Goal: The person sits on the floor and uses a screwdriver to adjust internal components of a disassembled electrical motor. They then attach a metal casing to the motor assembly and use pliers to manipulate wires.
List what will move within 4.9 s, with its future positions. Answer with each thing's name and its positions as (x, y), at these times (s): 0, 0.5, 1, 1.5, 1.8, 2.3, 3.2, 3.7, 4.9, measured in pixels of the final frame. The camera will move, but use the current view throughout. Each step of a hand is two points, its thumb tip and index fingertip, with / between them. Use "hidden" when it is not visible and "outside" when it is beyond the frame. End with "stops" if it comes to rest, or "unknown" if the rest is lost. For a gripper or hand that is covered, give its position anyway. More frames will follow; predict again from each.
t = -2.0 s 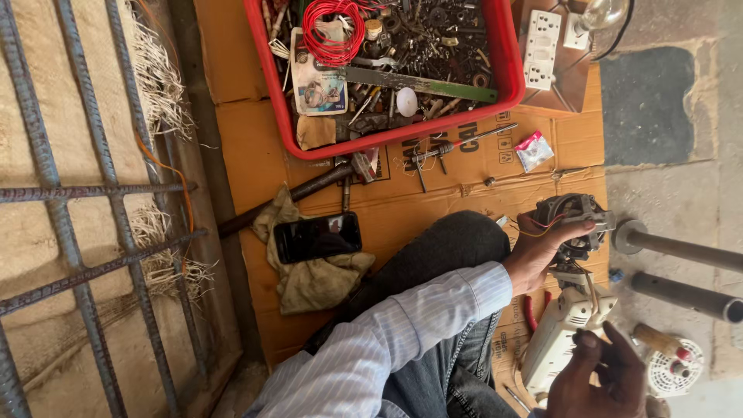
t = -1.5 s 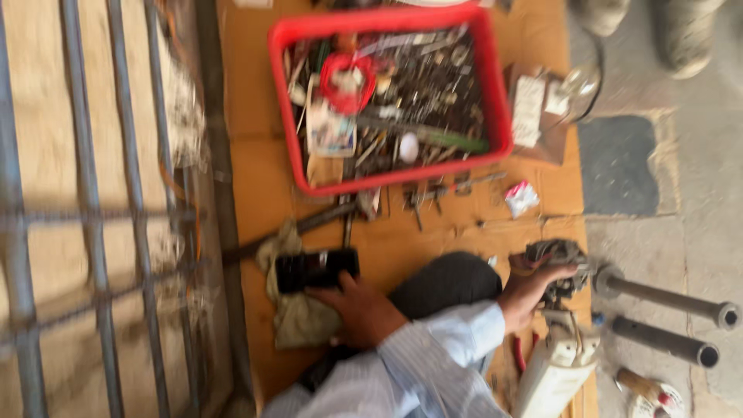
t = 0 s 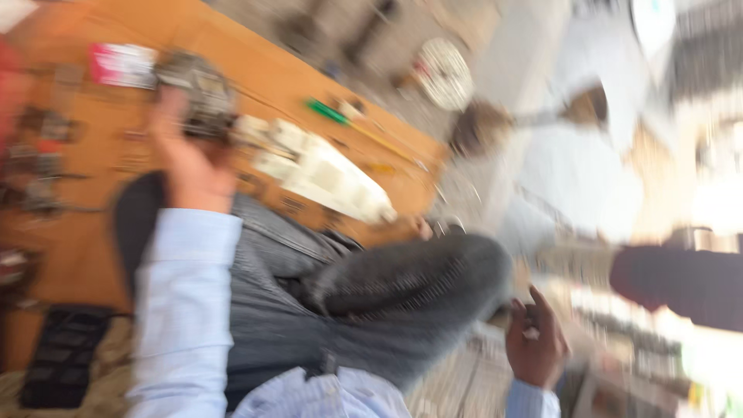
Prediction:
grey metal fan motor: (195, 99) (179, 99) (159, 100) (136, 101) (171, 86) (75, 126) (165, 89) (327, 172) (388, 209)
white plastic fan stand: (325, 174) (307, 172) (291, 170) (270, 124) (329, 134) (262, 101) (280, 125) (376, 225) hidden
red-handled pliers: (328, 149) (328, 149) (328, 149) (328, 149) (328, 149) (328, 149) (346, 196) (531, 256) (508, 215)
right hand: (513, 302)/(529, 288) (389, 331)/(394, 313) (388, 273)/(392, 254) (397, 243)/(396, 232) (419, 230)/(416, 223) (398, 187)/(401, 171) (361, 208)/(366, 198) (576, 245)/(559, 229) (506, 253)/(500, 193)

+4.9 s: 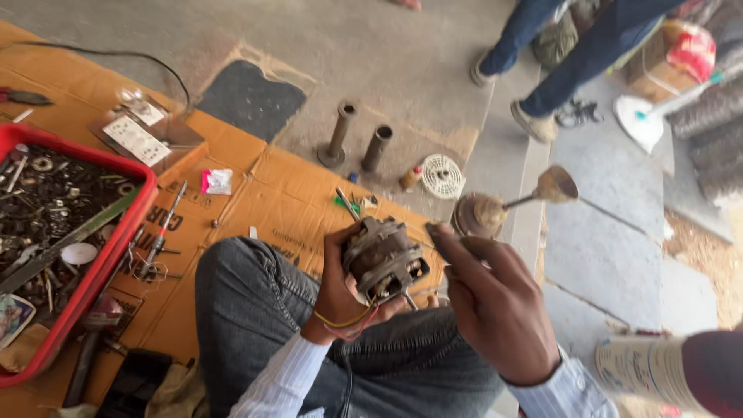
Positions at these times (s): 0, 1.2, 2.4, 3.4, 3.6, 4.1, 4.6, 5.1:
grey metal fan motor: (383, 258) (266, 196) (253, 199) (361, 216) (361, 216) (364, 214) (361, 217) (348, 222)
white plastic fan stand: hidden (338, 252) (328, 253) hidden hidden hidden (278, 213) (292, 226)
red-handled pliers: (439, 236) (390, 257) (293, 193) (367, 281) stops
left hand: (402, 297)/(363, 222) (263, 209)/(270, 192) (255, 202)/(251, 193) (394, 265)/(321, 183) (391, 276)/(324, 188) (396, 272)/(329, 187) (394, 276)/(325, 193) (379, 279)/(310, 202)
right hand: (455, 272)/(435, 226) (382, 306)/(387, 236) (306, 205)/(263, 165) (404, 260)/(404, 240) (407, 259)/(407, 245) (405, 252)/(407, 240) (409, 259)/(408, 251) (438, 267)/(416, 286)

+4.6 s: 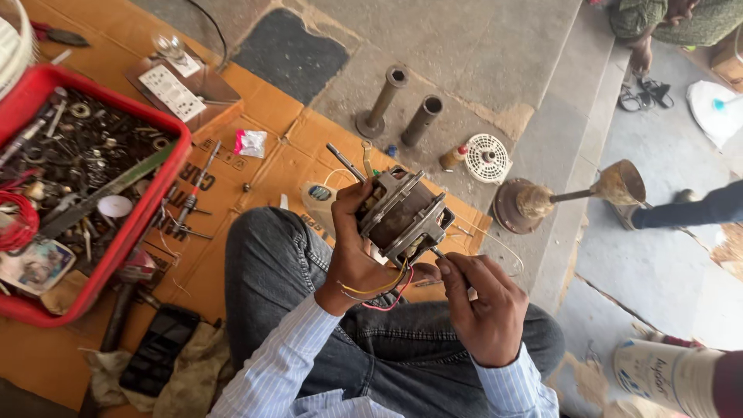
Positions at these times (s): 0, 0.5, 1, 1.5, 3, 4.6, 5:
grey metal fan motor: (404, 216) (389, 219) (227, 175) hidden (390, 191) hidden hidden
white plastic fan stand: (319, 203) (330, 215) (339, 223) (334, 228) hidden (360, 234) (351, 225)
left hand: (432, 283)/(371, 188) (414, 283)/(353, 194) (172, 198)/(202, 156) unknown
right hand: (449, 266)/(449, 258) (476, 276)/(449, 292) (446, 274)/(441, 269) (331, 253)/(380, 206) (355, 280)/(387, 220) (569, 319)/(572, 318) (573, 308)/(576, 313)

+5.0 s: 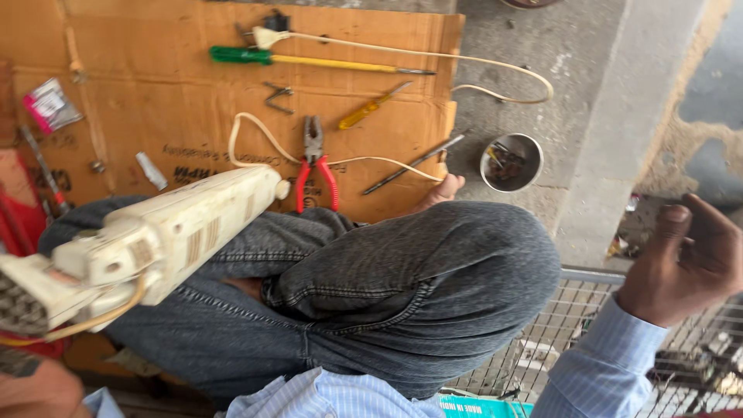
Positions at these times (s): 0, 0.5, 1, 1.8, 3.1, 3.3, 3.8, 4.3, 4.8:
white plastic fan stand: (174, 238) (148, 273) hidden hidden hidden hidden hidden hidden hidden
small metal screw: (277, 89) (277, 89) (229, 130) outside outside outside outside outside outside
left hand: outside/(19, 274) outside outside outside outside outside outside outside outside
right hand: (677, 203)/(689, 202) (313, 123)/(306, 103) (278, 97)/(260, 86) outside outside outside outside outside outside

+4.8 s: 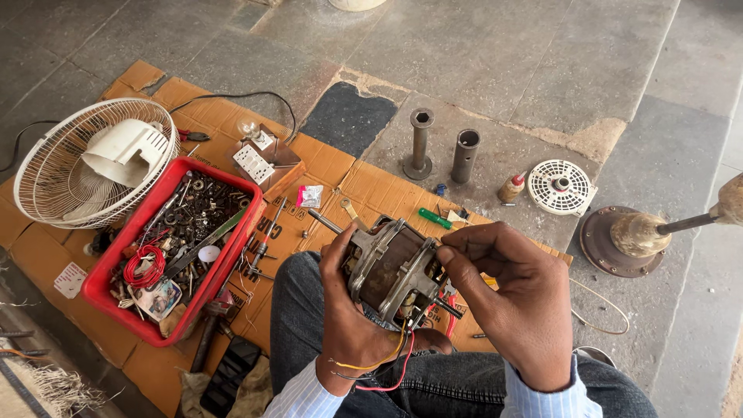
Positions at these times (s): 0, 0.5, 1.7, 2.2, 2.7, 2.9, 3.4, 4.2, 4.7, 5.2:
grey metal fan motor: (395, 273) (393, 274) (389, 267) (360, 255) (360, 255) (362, 249) (361, 224) (371, 222) (375, 230) (379, 234)
white plastic fan stand: hidden hidden hidden (411, 270) (412, 270) (403, 275) (381, 288) (383, 316) (370, 324) (371, 327)
small metal screw: hidden hidden hidden (450, 248) (450, 248) (450, 248) (490, 211) (395, 276) stops
left hand: (441, 354)/(353, 228) (440, 355)/(353, 230) (439, 345)/(347, 225) (405, 325)/(316, 224) (402, 328)/(313, 229) (412, 330)/(315, 223) (356, 280)/(327, 188) (333, 235)/(330, 183) (331, 252)/(334, 187) (310, 257)/(336, 189)
right hand: (446, 256)/(449, 244) (441, 263)/(449, 247) (437, 241)/(447, 245) (686, 194)/(647, 208) (496, 233)/(496, 232) (463, 258)/(468, 254) (485, 230)/(488, 228) (397, 289)/(406, 290) (386, 289)/(396, 281) (390, 285)/(403, 278)

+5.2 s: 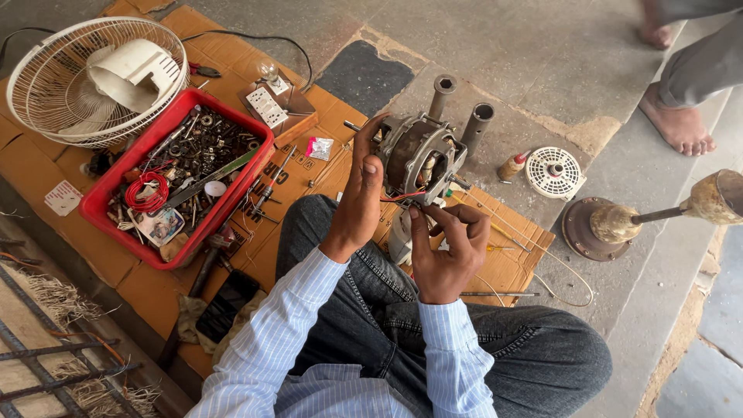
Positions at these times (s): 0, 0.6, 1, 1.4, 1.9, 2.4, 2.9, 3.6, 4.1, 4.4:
grey metal fan motor: (420, 158) (418, 158) (419, 159) (419, 165) (417, 151) (410, 177) (414, 175) (421, 180) (440, 192) (446, 193)
white plastic fan stand: (401, 238) (399, 237) (396, 235) (418, 220) (440, 204) (435, 230) (426, 234) (409, 242) (409, 253) (411, 257)
long yellow screwdriver with green handle: (490, 224) (490, 224) (490, 224) (490, 224) (490, 224) (490, 224) (487, 210) (570, 238) (650, 370) (598, 340)
left hand: (365, 164)/(381, 117) (364, 166)/(381, 119) (366, 170)/(382, 121) (394, 173)/(387, 119) (417, 207)/(387, 109) (433, 218)/(390, 117) (434, 212)/(405, 131) (437, 217)/(426, 141) (454, 222)/(446, 148) (459, 223)/(452, 151)
right hand: (415, 211)/(428, 205) (415, 213)/(426, 210) (414, 213)/(424, 213) (409, 222)/(416, 217) (429, 236)/(423, 215) (427, 263)/(417, 253) (474, 212)/(478, 193) (548, 234)/(543, 218) outside outside

